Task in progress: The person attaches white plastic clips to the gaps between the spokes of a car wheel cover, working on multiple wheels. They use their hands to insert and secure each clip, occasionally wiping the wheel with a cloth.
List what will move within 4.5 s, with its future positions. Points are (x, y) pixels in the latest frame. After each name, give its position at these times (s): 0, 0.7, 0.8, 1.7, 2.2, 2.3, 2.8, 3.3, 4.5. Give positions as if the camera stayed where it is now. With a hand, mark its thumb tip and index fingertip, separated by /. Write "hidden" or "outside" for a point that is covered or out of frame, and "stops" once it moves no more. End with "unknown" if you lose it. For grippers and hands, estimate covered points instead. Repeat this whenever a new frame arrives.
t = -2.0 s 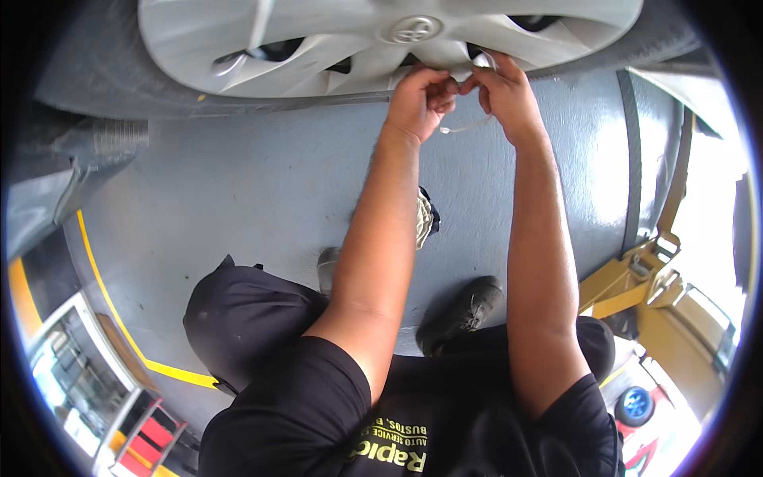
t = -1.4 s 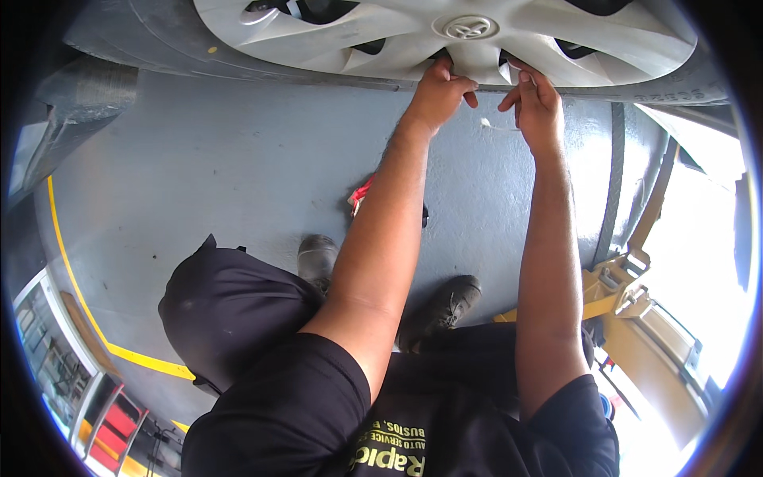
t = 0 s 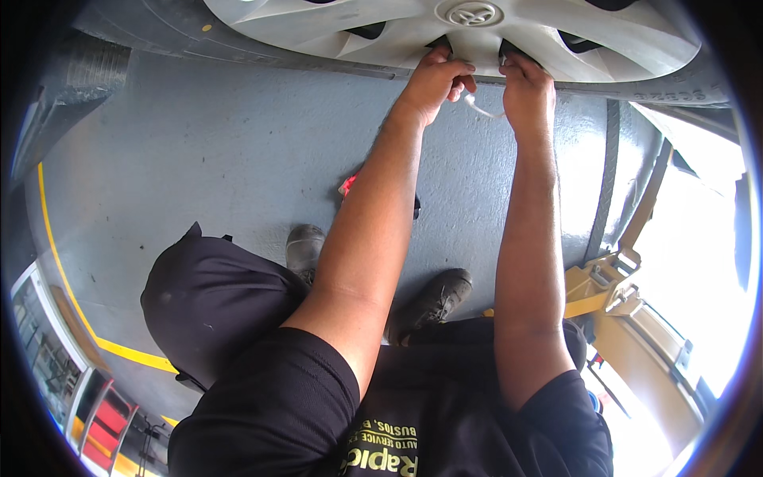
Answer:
white plastic zip tie: (497, 116) (489, 111) (496, 100) (497, 104) (497, 100) (501, 101) (507, 101) (496, 103) (495, 104)
left hand: (472, 68)/(471, 60) (471, 70)/(474, 64) (471, 68)/(474, 62) (473, 67)/(476, 70) (465, 56)/(466, 61) (466, 57)/(466, 61) (464, 53)/(459, 60) (459, 53)/(452, 58) (458, 49)/(448, 57)
right hand: (511, 61)/(505, 52) (509, 68)/(498, 50) (507, 67)/(496, 49) (493, 70)/(497, 67) (494, 70)/(500, 71) (496, 70)/(502, 73) (498, 70)/(502, 75) (513, 60)/(498, 53) (495, 74)/(498, 64)

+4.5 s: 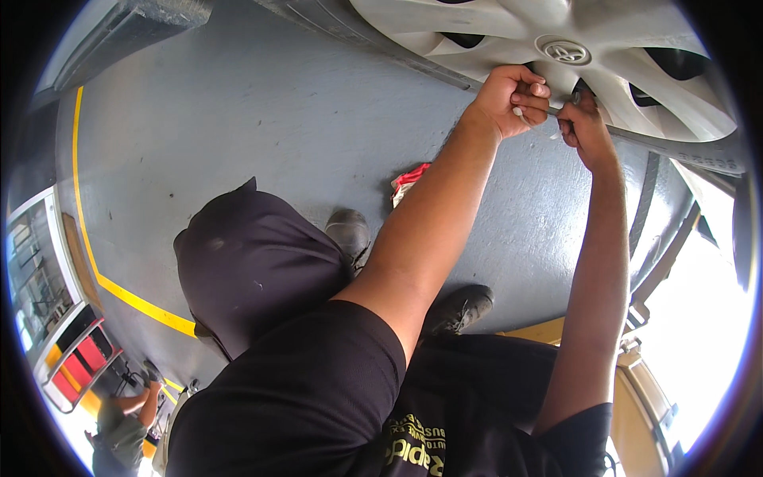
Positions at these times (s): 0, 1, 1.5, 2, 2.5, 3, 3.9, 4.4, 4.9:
white plastic zip tie: (556, 135) (561, 129) (578, 122) (589, 123) (566, 118) (572, 113) (587, 114) (614, 195) (628, 221)
left hand: (536, 76)/(526, 81) (539, 78)/(529, 84) (539, 81)/(529, 88) (540, 84)/(527, 89) (539, 88)/(533, 92) (535, 83)/(537, 90) (530, 81)/(524, 84) (604, 149)/(610, 164) (640, 160)/(629, 172)
right hand: (561, 107)/(565, 99) (564, 104)/(572, 112) (573, 100)/(583, 111) (587, 107)/(584, 107) (583, 106)/(580, 108) (545, 83)/(543, 87) (593, 130)/(586, 117) (628, 199)/(612, 189) (640, 203)/(622, 196)

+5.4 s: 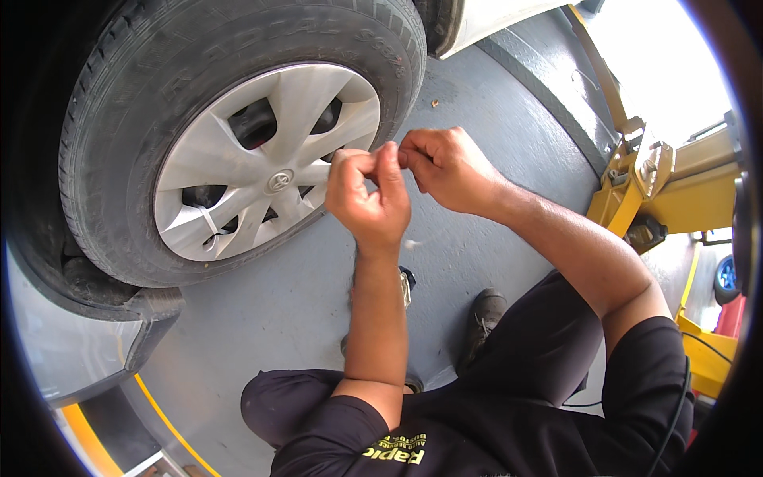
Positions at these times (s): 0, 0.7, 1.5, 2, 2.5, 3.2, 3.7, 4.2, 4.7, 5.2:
white plastic zip tie: (408, 165) (418, 156) (432, 175) (438, 180) (434, 166) (374, 174) (367, 184) (345, 182) (356, 180) (349, 187)
left hand: (386, 146)/(380, 166) (384, 158)/(393, 156) (390, 147)/(396, 137) (380, 146)/(398, 136) (380, 169)/(382, 159) (332, 183)/(349, 187) (314, 203)/(313, 202) (310, 211)/(310, 205) (307, 202)/(312, 191) (310, 195)/(314, 202)
right hand: (398, 156)/(403, 160) (420, 145)/(411, 136) (415, 148)/(407, 148) (421, 156)/(410, 153) (432, 166)/(413, 152) (373, 167)/(374, 158) (376, 175)/(370, 170) (356, 173)/(352, 167) (363, 178)/(361, 172) (359, 186)/(356, 181)

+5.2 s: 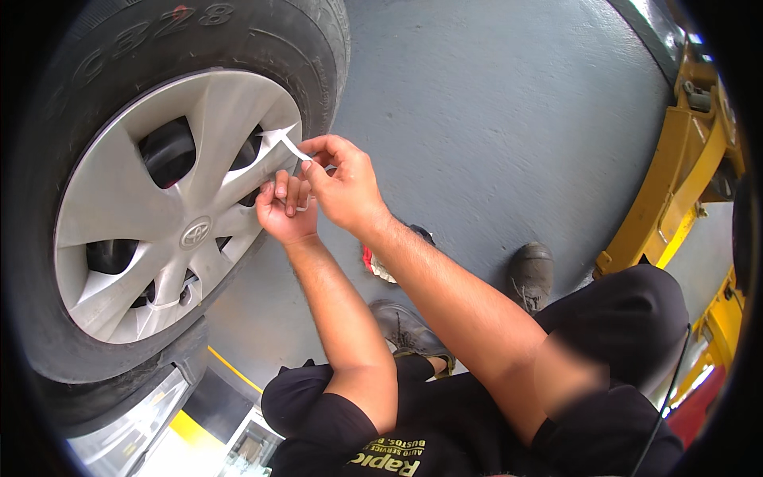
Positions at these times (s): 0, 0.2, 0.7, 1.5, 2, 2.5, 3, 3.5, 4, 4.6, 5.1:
white plastic zip tie: (305, 160) (304, 162) (295, 149) (304, 153) (289, 150) (287, 145) (284, 150) (304, 158) (329, 154) (321, 143) (315, 134)
left hand: (266, 185)/(271, 194) (263, 187)/(271, 203) (258, 183)/(273, 195) (260, 176)/(277, 188) (271, 176)/(279, 178) (270, 178)/(275, 183) (276, 172)/(277, 167) (274, 176)/(282, 149) (287, 155)/(294, 149) (287, 142)/(295, 144) (285, 151)/(289, 148)
right hand: (311, 165)/(306, 154) (311, 166)/(304, 154) (299, 155)/(295, 141) (311, 161)/(306, 149) (297, 158)/(297, 145) (295, 153)/(295, 138) (287, 165)/(276, 139) (290, 133)/(278, 113) (296, 127)/(290, 106) (290, 107)/(288, 104) (284, 118)/(284, 103)

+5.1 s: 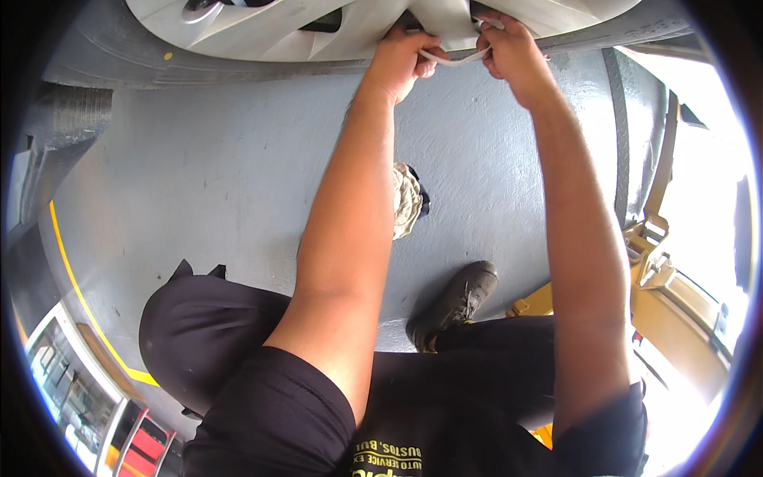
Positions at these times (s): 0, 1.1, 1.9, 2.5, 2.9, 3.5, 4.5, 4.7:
white plastic zip tie: (472, 57) (478, 57) (471, 75) (503, 60) (498, 54) (525, 81) (470, 83) (439, 73)
left hand: (435, 37)/(431, 38) (445, 39)/(446, 54) (440, 47)/(435, 35) (462, 50)/(449, 30) (464, 42)/(462, 37) (458, 41)/(459, 32) (392, 47)/(390, 56) (373, 72)/(376, 78)
right hand: (483, 27)/(473, 18) (488, 23)/(482, 22) (481, 29)/(481, 29) (509, 29)/(502, 27) (507, 27)/(499, 23) (535, 57)/(531, 55) (490, 81)/(487, 73) (477, 75)/(471, 68)

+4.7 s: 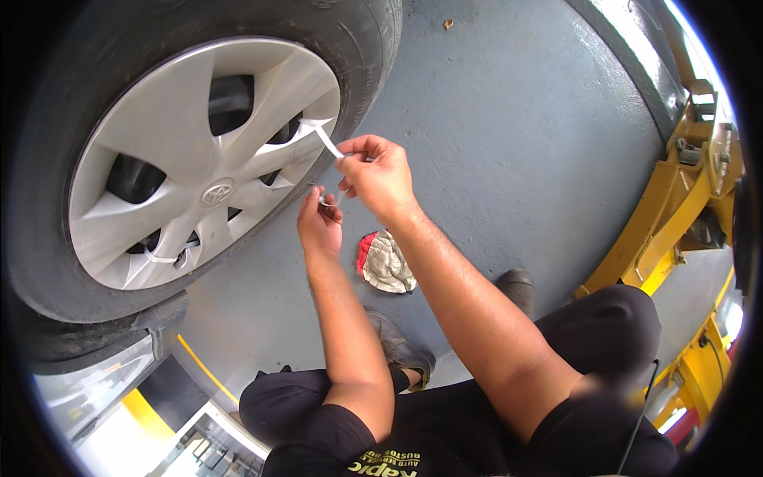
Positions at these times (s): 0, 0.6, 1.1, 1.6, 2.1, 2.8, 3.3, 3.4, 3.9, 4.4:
white plastic zip tie: (342, 161) (327, 149) (324, 152) (302, 176) (296, 162) (298, 158) (281, 167) (281, 178) (267, 158) (254, 173)
left hand: (311, 188)/(319, 188) (326, 202)/(339, 194) (313, 199)/(326, 193) (270, 217)/(285, 200) (238, 227)/(256, 228) (242, 192)/(267, 181) (201, 210)/(191, 216) (201, 207)/(185, 214) (188, 202)/(179, 215) (172, 217)/(166, 228)
right hand: (342, 161)/(340, 153) (333, 143)/(334, 141) (327, 144)/(329, 140) (315, 149)/(316, 150) (308, 146)/(306, 152) (320, 137)/(316, 147) (316, 136)/(319, 127) (317, 139)/(316, 130) (315, 142)/(308, 134) (306, 159)/(295, 145)

